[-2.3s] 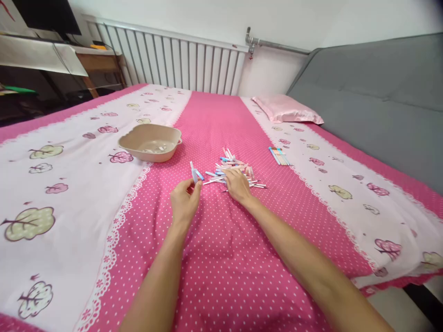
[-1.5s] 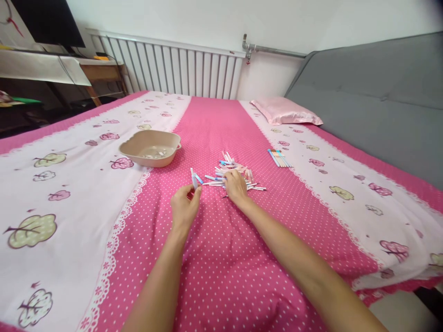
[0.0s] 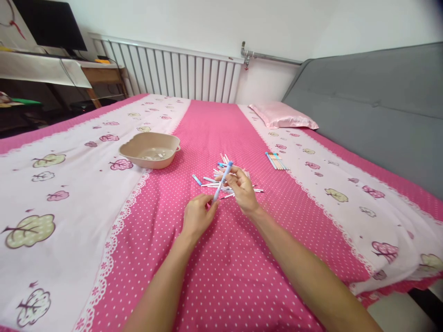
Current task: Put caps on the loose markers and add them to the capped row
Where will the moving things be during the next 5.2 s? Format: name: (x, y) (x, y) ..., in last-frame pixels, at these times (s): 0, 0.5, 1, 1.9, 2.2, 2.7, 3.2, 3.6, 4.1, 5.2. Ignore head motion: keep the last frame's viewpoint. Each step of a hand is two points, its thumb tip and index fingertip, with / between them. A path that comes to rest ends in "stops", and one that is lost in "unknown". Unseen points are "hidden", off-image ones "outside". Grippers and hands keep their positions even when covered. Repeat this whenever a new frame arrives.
right hand: (227, 174)/(224, 172) (224, 177)/(223, 174) (220, 180)/(220, 177) (217, 184)/(216, 179) (215, 186)/(214, 186) (218, 182)/(214, 183) stops

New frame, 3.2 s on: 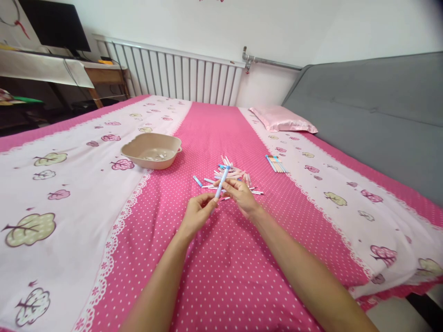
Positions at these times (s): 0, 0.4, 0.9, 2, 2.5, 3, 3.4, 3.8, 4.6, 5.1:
left hand: (220, 198)/(221, 202) (220, 198)/(221, 204) (221, 199)/(221, 200) (219, 197)/(221, 203) (222, 198)/(223, 201) (220, 197)/(222, 202) (220, 198)/(221, 203) (222, 198)/(222, 201) (221, 197)/(223, 201) (218, 201)/(211, 204)

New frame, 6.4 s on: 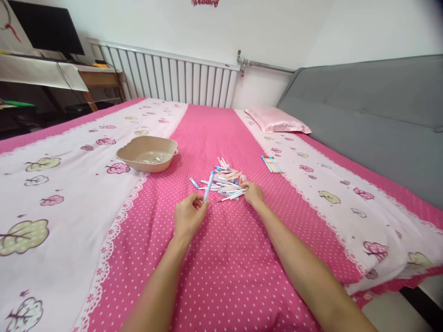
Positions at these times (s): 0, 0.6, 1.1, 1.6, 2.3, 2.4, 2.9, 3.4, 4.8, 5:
lavender marker cap with blue end: (211, 179) (212, 180) (213, 180) (212, 180) (215, 180) (215, 181) (224, 184) stops
right hand: (245, 186)/(240, 186) (237, 185)/(233, 180) (235, 185)/(234, 186) (242, 187)/(239, 189) (235, 177)/(232, 171) (232, 176)/(230, 172) (229, 177)/(229, 172) (229, 178)/(229, 172) (228, 178)/(226, 175) (229, 177)/(227, 171)

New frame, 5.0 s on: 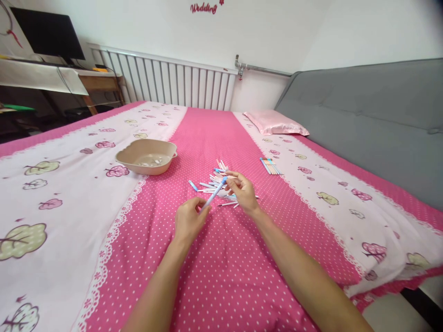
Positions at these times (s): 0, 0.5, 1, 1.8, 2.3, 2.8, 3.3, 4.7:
lavender marker body: (210, 200) (207, 202) (213, 198) (199, 190) (193, 189) (191, 190) (192, 189) (266, 169)
lavender marker cap with blue end: (221, 185) (220, 185) (222, 180) (196, 172) (184, 173) (180, 172) (178, 172) (262, 160)
left hand: (208, 206)/(206, 207) (208, 206)/(204, 206) (211, 205)/(212, 206) (206, 199)/(205, 198) (201, 197)/(199, 197) (202, 196)/(198, 197) (203, 196)/(200, 195) (207, 213)/(206, 210)
right hand: (228, 179)/(226, 174) (212, 191)/(213, 194) (217, 189)/(213, 188) (211, 196)/(214, 196) (204, 210)/(204, 209) (202, 208)/(202, 206) (201, 204)/(202, 205) (269, 176)/(270, 177)

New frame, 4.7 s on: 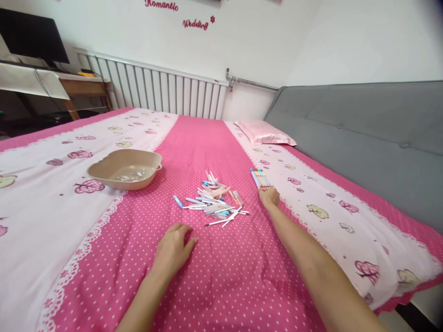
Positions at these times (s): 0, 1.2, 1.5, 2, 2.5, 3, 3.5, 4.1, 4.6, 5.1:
pale blue marker body: hidden hidden hidden hidden hidden hidden (207, 200) (189, 220) stops
white marker refill: (217, 222) (217, 222) (217, 222) (217, 222) (217, 222) (217, 222) (217, 222) (217, 222) (217, 224) (221, 200)
left hand: (193, 236)/(192, 231) (193, 235)/(192, 232) (193, 236)/(192, 231) (194, 237)/(192, 231) (196, 240)/(194, 234) (196, 240)/(195, 235) (195, 229)/(191, 218) (191, 228)/(189, 233) stops
right hand: (260, 190)/(261, 190) (259, 186)/(260, 187) (259, 186)/(261, 187) (258, 183)/(261, 182) (206, 197)/(203, 195) (191, 201)/(193, 202) (205, 197)/(205, 195) (220, 213)/(216, 210) (224, 223)/(220, 223) (221, 202)/(219, 195)

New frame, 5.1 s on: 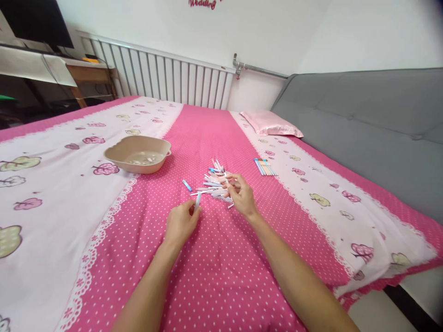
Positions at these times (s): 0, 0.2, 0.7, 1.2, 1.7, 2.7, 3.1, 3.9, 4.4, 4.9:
pale blue marker body: (198, 200) (198, 201) (202, 203) (207, 206) (207, 209) (197, 199) (192, 196) (193, 195) (196, 198) (207, 203)
white marker refill: (227, 183) (228, 184) (229, 181) (225, 184) (220, 188) (198, 190) (191, 186) (193, 186) (196, 189) (210, 195)
pale blue marker cap with bright blue end: (187, 185) (187, 185) (187, 185) (187, 185) (187, 185) (187, 185) (187, 185) (219, 181) (219, 185) (226, 180)
left hand: (199, 208)/(196, 213) (200, 208)/(196, 214) (202, 210)/(200, 215) (204, 213)/(202, 218) (205, 214)/(203, 219) (201, 206)/(201, 208) (195, 204)/(197, 207) (197, 204)/(198, 206) (199, 205)/(199, 207) (208, 212)/(208, 212)
right hand: (227, 184)/(225, 178) (229, 182)/(224, 179) (227, 181)/(223, 179) (225, 184)/(238, 163) (221, 187)/(230, 166) (212, 192)/(208, 183) (192, 189)/(187, 186) (224, 189)/(212, 179) (220, 186)/(219, 179) (222, 184)/(220, 181)

